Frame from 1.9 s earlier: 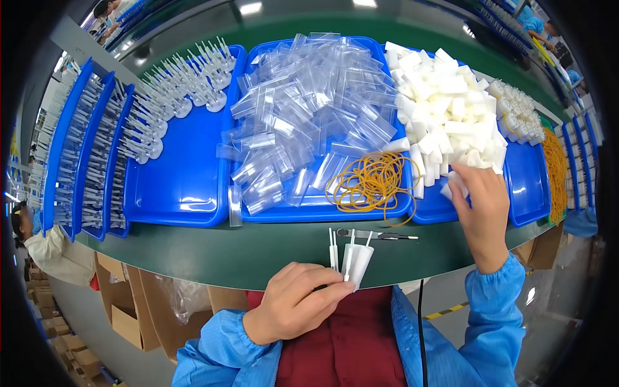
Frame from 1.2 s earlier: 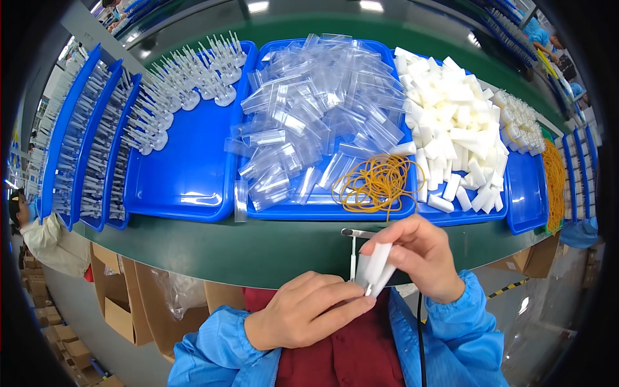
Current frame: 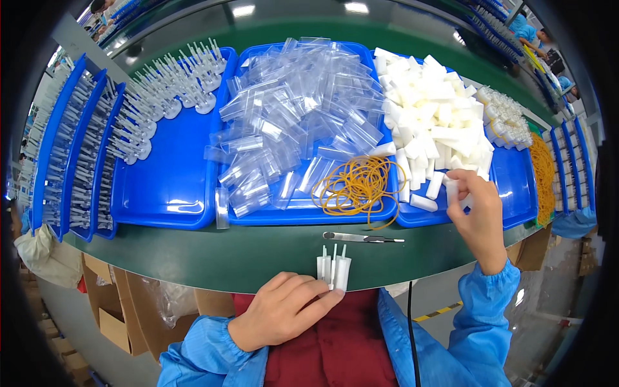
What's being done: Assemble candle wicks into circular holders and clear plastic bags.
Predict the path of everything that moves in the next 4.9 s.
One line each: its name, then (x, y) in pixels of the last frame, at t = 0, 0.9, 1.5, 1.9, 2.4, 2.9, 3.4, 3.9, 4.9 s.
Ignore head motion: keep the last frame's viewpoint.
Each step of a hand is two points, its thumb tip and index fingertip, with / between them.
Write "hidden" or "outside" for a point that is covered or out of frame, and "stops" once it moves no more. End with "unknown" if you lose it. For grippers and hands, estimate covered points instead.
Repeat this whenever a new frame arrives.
white circular pronged holder: (334, 271) (345, 276) (330, 267) (333, 270) (346, 282) (337, 272) (344, 264) (334, 274) (307, 252)
white foam wick piece: (452, 193) (350, 282) hidden hidden hidden hidden hidden hidden hidden
white foam wick piece: (424, 203) (424, 203) (425, 210) (424, 216) (372, 241) (346, 285) hidden hidden hidden
left hand: (321, 306)/(339, 292) (329, 299)/(334, 286) (316, 302)/(335, 291) (318, 305)/(340, 290) (324, 316)/(349, 305) (320, 305)/(339, 294) (328, 288)/(332, 253) (329, 293)/(340, 266) (307, 270)/(307, 241)
right hand: (456, 195)/(454, 178) (353, 281)/(346, 261) (432, 218)/(425, 201) (418, 229)/(421, 198) (362, 238)/(365, 214) (342, 280)/(344, 271) (353, 287)/(353, 277) (341, 304)/(340, 294) (361, 198)/(364, 173)

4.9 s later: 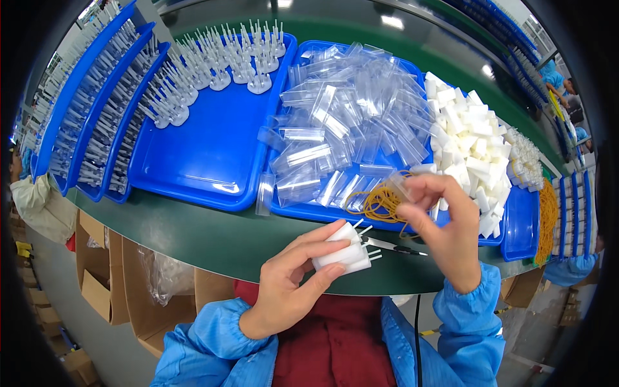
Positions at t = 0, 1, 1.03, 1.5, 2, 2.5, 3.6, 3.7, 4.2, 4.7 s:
white circular pronged holder: (343, 252) (348, 265) (349, 266) (360, 262) (370, 268) (348, 265) (354, 256) (355, 257) (356, 257) (352, 263)
clear plastic sleeve: (401, 189) (378, 268) (378, 269) (381, 269) (378, 278) hidden hidden hidden hidden hidden
clear plastic sleeve: hidden hidden hidden hidden hidden hidden (393, 229) (398, 236) (403, 250) (388, 257)
left hand: (339, 270)/(346, 241) (351, 276)/(356, 257) (352, 275)/(356, 257) (364, 283)/(369, 253) (346, 288)/(341, 259) (338, 283)/(342, 249) (343, 273)/(349, 248) (343, 272)/(349, 249) (346, 274)/(349, 251) (357, 270)/(360, 250)
right hand: (403, 209)/(411, 186) (378, 267)/(386, 253) (377, 267)/(385, 253) (374, 270)/(388, 247) (372, 282)/(396, 248) (368, 280)/(373, 255) (390, 244)/(400, 197) (393, 246)/(406, 202) (383, 251)/(418, 233) (372, 256)/(405, 239)

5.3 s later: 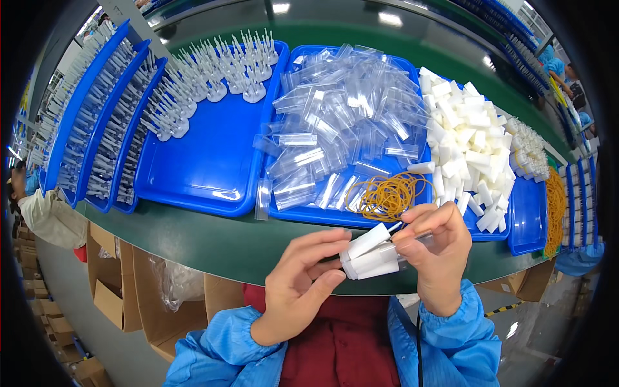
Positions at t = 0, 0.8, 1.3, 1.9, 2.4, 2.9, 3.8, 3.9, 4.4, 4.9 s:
white circular pronged holder: (368, 255) (350, 267) (346, 255) (354, 260) (351, 257) (344, 241) (360, 264) (351, 264) (341, 252) (349, 249)
clear plastic sleeve: hidden hidden hidden (392, 259) (382, 253) (368, 238) hidden hidden hidden hidden
left hand: (344, 274)/(345, 248) (345, 287)/(352, 254) (338, 275)/(342, 247) (352, 279)/(357, 254) (351, 272)/(355, 249) (359, 283)/(348, 230) (353, 284)/(352, 249) (344, 282)/(346, 247) (339, 273)/(339, 247) (345, 270)/(345, 245)
right hand: (388, 246)/(412, 227) (366, 291)/(375, 262) (407, 183)/(411, 144) (373, 263)/(395, 243) (370, 262)/(388, 229) (364, 266)/(394, 199) (358, 282)/(370, 243) (351, 286)/(355, 243) (386, 172)/(381, 164) (399, 222)/(405, 185)

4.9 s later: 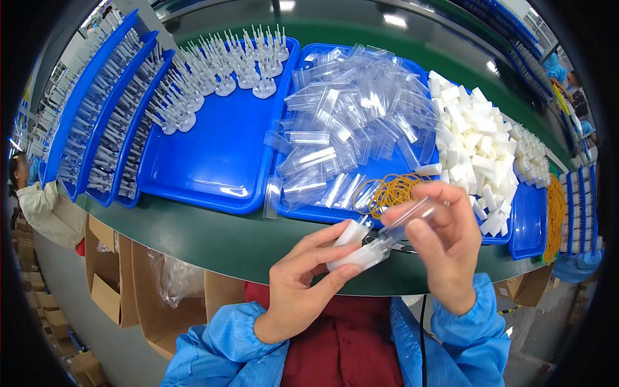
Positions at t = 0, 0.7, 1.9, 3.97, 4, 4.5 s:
white circular pronged holder: (358, 249) (358, 258) (371, 259) (358, 250) (354, 252) (367, 254)
clear plastic sleeve: (408, 219) (394, 261) hidden hidden hidden hidden
left hand: (353, 270)/(354, 245) (355, 275)/(359, 254) (351, 275)/(350, 231) (356, 270)/(358, 240) (356, 270)/(357, 240) (358, 283)/(348, 226)
right hand: (410, 223)/(415, 187) (381, 268)/(406, 243) (363, 278)/(385, 234) (373, 259)/(386, 226) (370, 261)/(382, 227) (361, 275)/(379, 226)

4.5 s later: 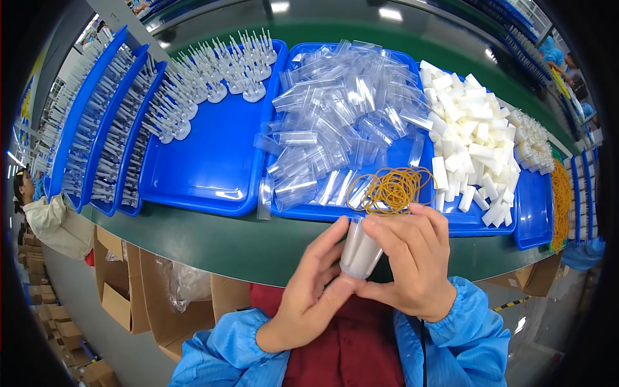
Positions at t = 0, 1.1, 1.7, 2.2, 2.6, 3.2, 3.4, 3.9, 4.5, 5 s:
white circular pronged holder: (361, 251) (324, 267) (354, 282) (353, 281) (354, 280) (318, 266) (327, 266) (347, 297) (337, 272) (346, 260)
metal tweezers: hidden (393, 260) (418, 236) (407, 274) (410, 279) (375, 249) stops
yellow rubber band: hidden hidden hidden hidden hidden hidden hidden hidden (431, 215) (389, 260)
left hand: (353, 280)/(342, 223) (355, 281)/(349, 259) (379, 300)/(371, 283) (378, 298)/(369, 281) (379, 298)/(370, 281) (327, 267)/(342, 242) (338, 265)/(351, 247) (371, 309)/(382, 288) (363, 285)/(355, 265) (388, 271)/(374, 255)
right hand: (357, 272)/(371, 223) (409, 263)/(409, 253) (422, 237)/(427, 225) (384, 280)/(391, 272) (382, 277)/(392, 272) (389, 263)/(390, 248) (364, 296)/(381, 239) (343, 329)/(342, 277) (447, 212)/(454, 208) (409, 272)/(415, 248)

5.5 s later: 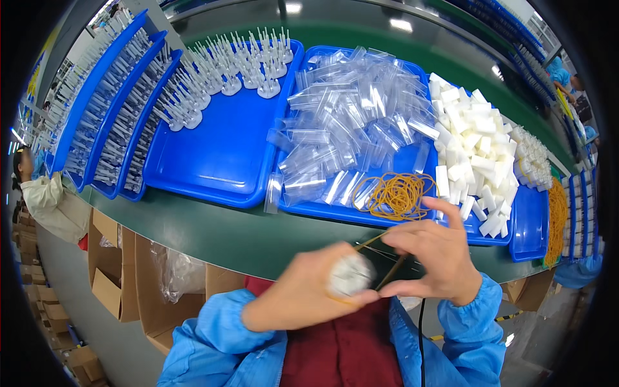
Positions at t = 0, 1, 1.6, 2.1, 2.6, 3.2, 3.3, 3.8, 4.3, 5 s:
white circular pronged holder: (350, 275) (331, 275) (350, 283) (371, 281) (366, 278) (369, 278) (370, 281) (348, 269) (349, 277) (357, 278)
metal tweezers: (383, 254) (383, 254) (383, 254) (383, 254) (383, 254) (383, 254) (383, 254) (383, 254) (444, 236) (416, 280)
yellow rubber band: (379, 261) (369, 271) (387, 272) (351, 283) (357, 281) (371, 275) (372, 278) (342, 275) (340, 280) (350, 282)
left hand: (372, 300)/(358, 273) (373, 318)/(362, 266) (384, 316)/(357, 230) (382, 295)/(378, 216) (371, 300)/(373, 225) (377, 311)/(377, 232) (370, 318)/(380, 233) (356, 294)/(355, 229) (360, 294)/(363, 255) (362, 292)/(367, 257)
right hand: (379, 289)/(392, 245) (369, 329)/(377, 288) (387, 327)/(388, 217) (359, 301)/(360, 263) (383, 294)/(382, 241) (391, 264)/(381, 241) (395, 263)/(381, 242) (388, 267)/(391, 242) (441, 243)/(444, 227) (385, 287)/(394, 274)

